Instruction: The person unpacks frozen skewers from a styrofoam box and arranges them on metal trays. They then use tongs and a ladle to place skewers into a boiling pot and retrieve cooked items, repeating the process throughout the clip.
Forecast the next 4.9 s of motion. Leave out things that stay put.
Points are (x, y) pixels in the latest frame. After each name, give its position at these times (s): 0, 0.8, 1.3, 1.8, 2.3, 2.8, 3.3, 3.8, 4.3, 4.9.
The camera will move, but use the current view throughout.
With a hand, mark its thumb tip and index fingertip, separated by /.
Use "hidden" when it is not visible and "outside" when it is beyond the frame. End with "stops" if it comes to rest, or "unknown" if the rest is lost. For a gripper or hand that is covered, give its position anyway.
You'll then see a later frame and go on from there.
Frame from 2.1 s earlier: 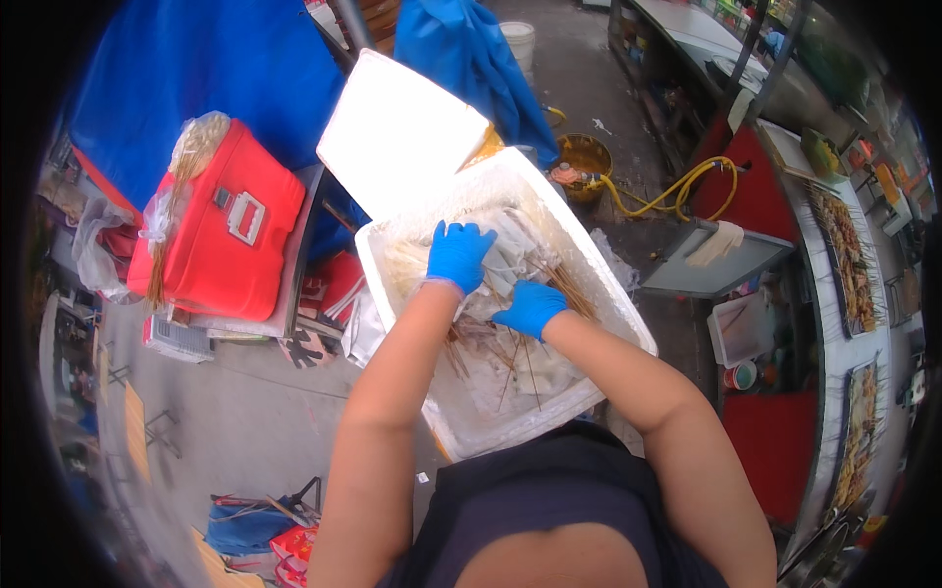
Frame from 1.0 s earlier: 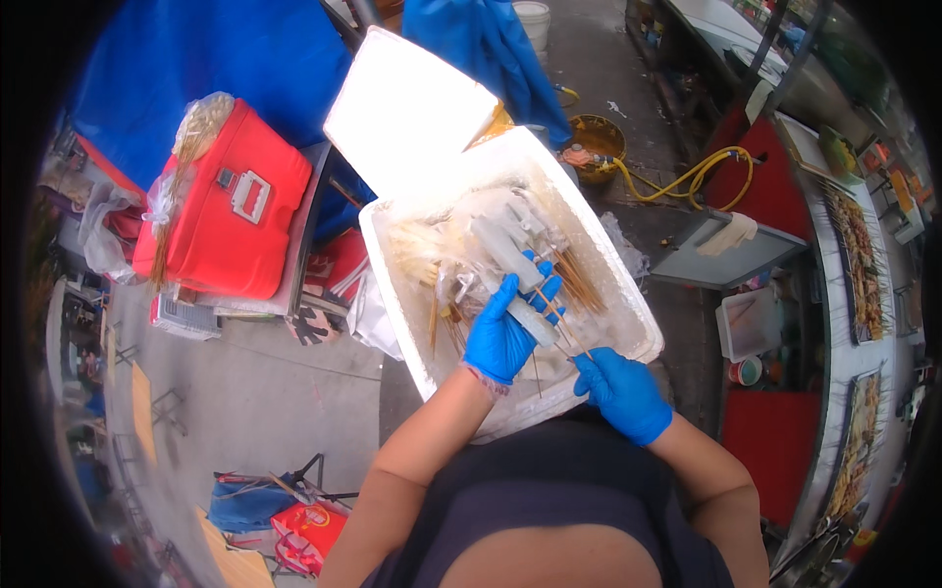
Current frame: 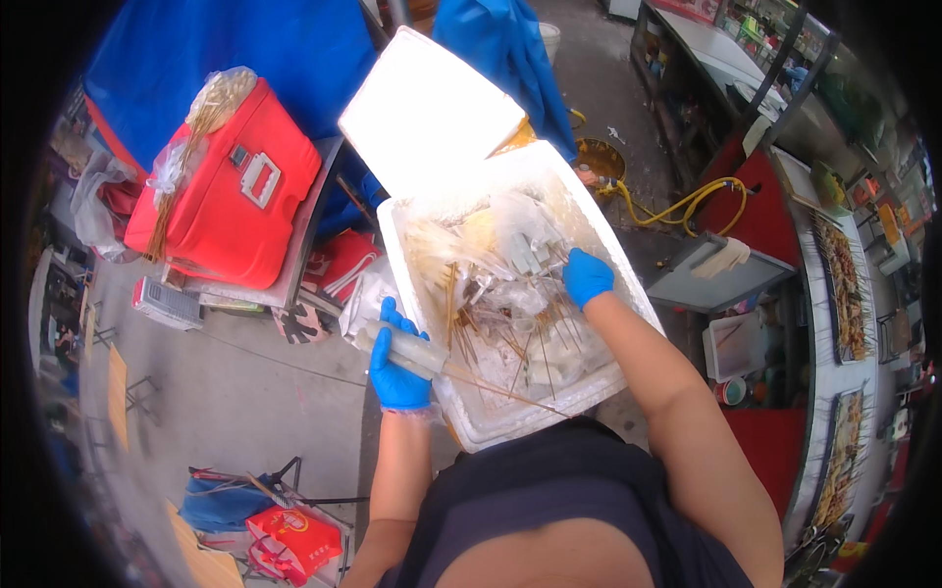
pair of grey frozen skewers: (412, 351) (537, 334) (790, 367) (859, 354) (868, 302) (867, 308) (866, 316) (866, 319) (879, 327) (885, 279)
pair of whitish frozen skewers: (534, 256) (681, 333) (824, 460) (876, 432) (851, 404) (849, 416) (849, 409) (848, 409) hidden hidden
left hand: (385, 331)/(389, 301) (486, 292)/(502, 258) (790, 325)/(791, 314) (858, 332)/(858, 329) (859, 292)/(858, 292) (858, 298)/(856, 300) (856, 307)/(855, 309) (856, 310)/(853, 312) (860, 328)/(858, 330) (841, 243)/(839, 235)
right hand: (567, 268)/(570, 268) (694, 394)/(686, 398) (784, 495)/(780, 487) (849, 447)/(846, 442) (831, 410)/(825, 413) (828, 423)/(824, 424) (832, 414)/(828, 419) (828, 423)/(827, 427) (854, 369)/(844, 367) (863, 319)/(856, 316)

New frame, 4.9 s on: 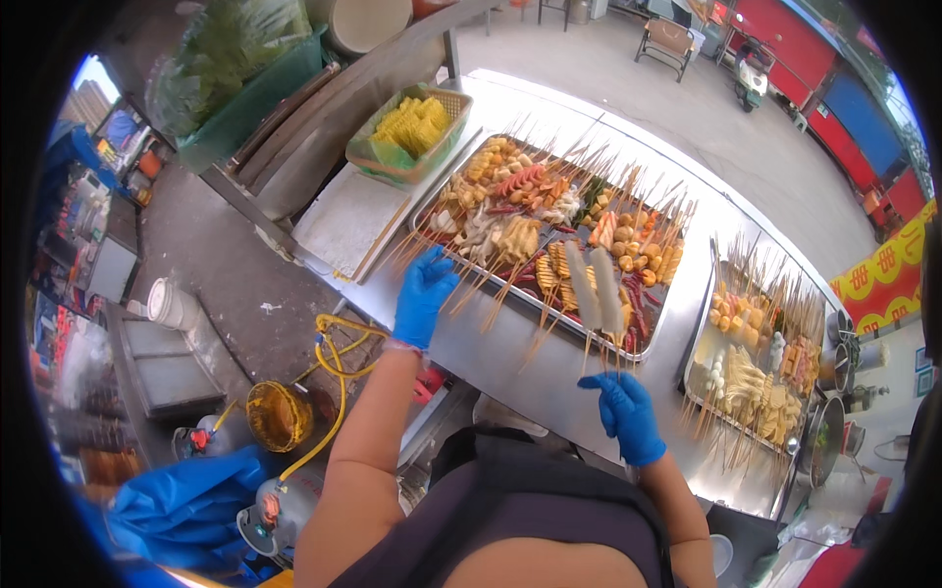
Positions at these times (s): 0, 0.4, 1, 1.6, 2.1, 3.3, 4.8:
pair of grey frozen skewers: (595, 290) (559, 230) (540, 240) (567, 245) (560, 251) (547, 259) hidden
left hand: (457, 275)/(448, 251) (480, 283)/(472, 260) (487, 295)/(481, 281) (512, 299)/(508, 280) (538, 364)/(540, 325) (475, 390)/(483, 357) (753, 484)/(770, 456)
right hand: (608, 380)/(588, 384) (581, 323)/(566, 327) (544, 294)/(550, 302) (568, 306)/(569, 318) (560, 307)/(558, 312) (566, 391)/(574, 401) (742, 556)/(739, 558)

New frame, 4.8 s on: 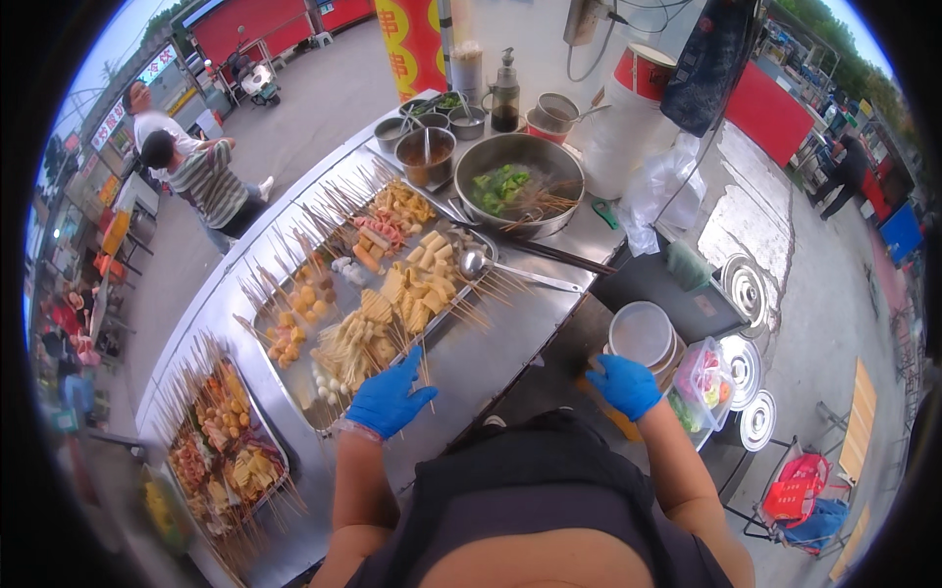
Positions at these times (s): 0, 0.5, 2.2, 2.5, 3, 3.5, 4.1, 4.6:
long dark chopsticks: (548, 251) (548, 251) (628, 179) (619, 150) (625, 161) (612, 160) (605, 164) (606, 155)
left hand: (433, 396)/(416, 353) (420, 437)/(387, 413) (473, 339)/(444, 311) (498, 274)/(486, 239) (564, 226)/(564, 209) (561, 224)/(567, 191) (551, 230)/(541, 227) (556, 232)/(546, 229)
right hand: (593, 373)/(603, 367) (546, 201)/(556, 192) (598, 181)/(595, 177) (608, 149)/(603, 154) (605, 162)/(605, 163) (589, 162)/(585, 164) (579, 163)/(576, 165) (593, 153)/(587, 158)

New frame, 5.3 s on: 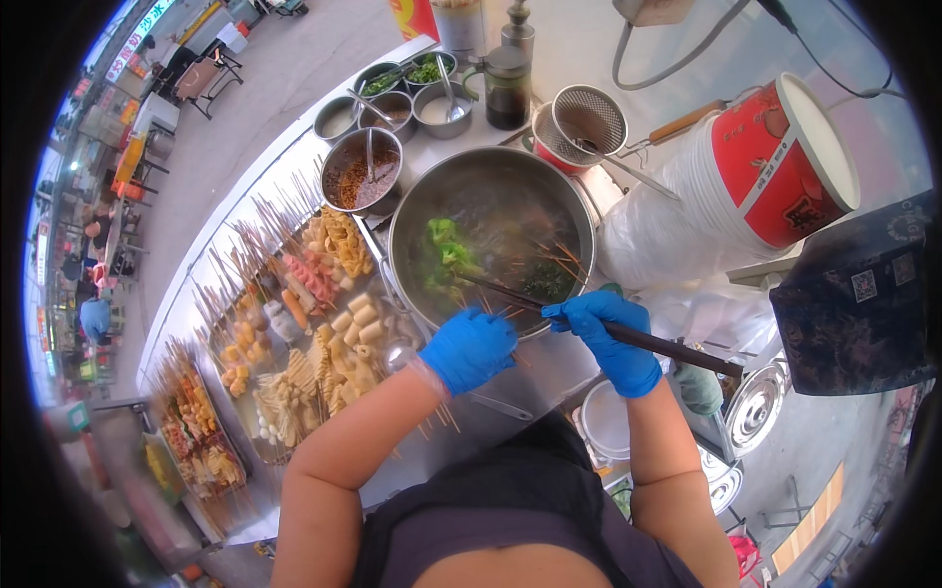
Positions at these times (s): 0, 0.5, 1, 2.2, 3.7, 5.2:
long dark chopsticks: (603, 325) (632, 296) (572, 312) (630, 299) (656, 295) (574, 273)
skewer of potato slices: hidden hidden hidden hidden (392, 233) (310, 316)
left hand: (511, 361)/(509, 343) (513, 360)/(508, 344) (492, 333)/(510, 301) (459, 324)/(463, 325) (286, 241)/(290, 224) (251, 374)/(250, 351)
right hand: (590, 309)/(575, 312) (591, 278)/(588, 269) (536, 296)/(531, 288) (610, 276)/(602, 270) (663, 273)/(652, 272) (655, 262)/(628, 262)

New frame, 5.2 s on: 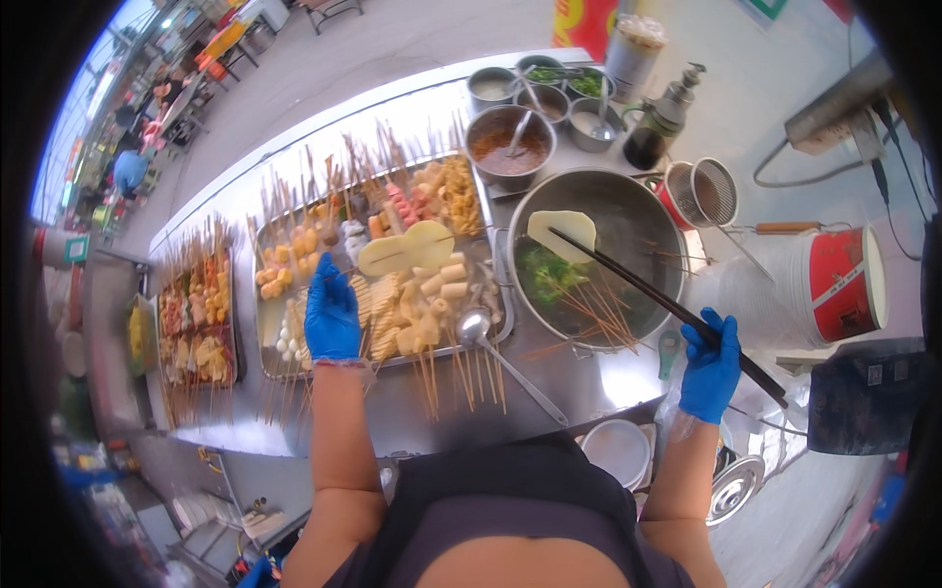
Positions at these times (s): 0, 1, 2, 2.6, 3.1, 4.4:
long dark chopsticks: (670, 309) (507, 367) (490, 388) stops
skewer of potato slices: (405, 250) (340, 313) (342, 351) (347, 351) (343, 353) (356, 337)
single potato slice: (562, 235) (392, 330) (389, 325) (384, 327) (383, 324) (391, 313)
left hand: (316, 280)/(322, 258) (275, 354)/(279, 336) (276, 381)/(279, 367) (280, 379)/(283, 363) (290, 382)/(289, 365) (302, 366)/(301, 352)
right hand: (734, 323)/(713, 316) (491, 361)/(486, 348) (488, 394)/(475, 382) (482, 398)/(470, 386) (478, 399)/(464, 386) (486, 397)/(466, 382)

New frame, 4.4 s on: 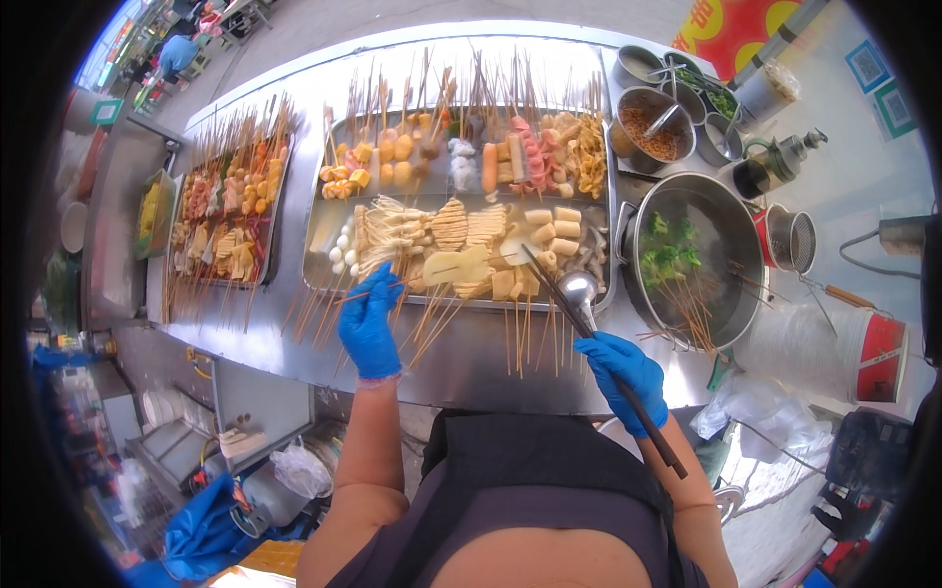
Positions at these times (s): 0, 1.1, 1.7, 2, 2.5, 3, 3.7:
long dark chopsticks: (603, 360) (616, 345) (611, 361) (598, 347) (586, 345) (600, 332) (609, 317)
skewer of potato slices: (456, 266) (456, 257) (425, 264) (402, 272) (400, 277) (406, 268) (403, 262)
single potato slice: (518, 251) (523, 239) (505, 232) (479, 244) stops
left hand: (380, 284)/(381, 268) (385, 270)/(388, 257) (338, 303)/(340, 282) (320, 311)/(324, 293) (323, 311)/(325, 293) (325, 294)/(327, 277) (322, 270)/(325, 257)
right hand: (597, 366)/(588, 346) (608, 342)/(607, 332) (607, 364)/(601, 351) (600, 344)/(590, 336) (585, 338)/(575, 328) (607, 321)/(599, 315) (621, 306)/(614, 299)

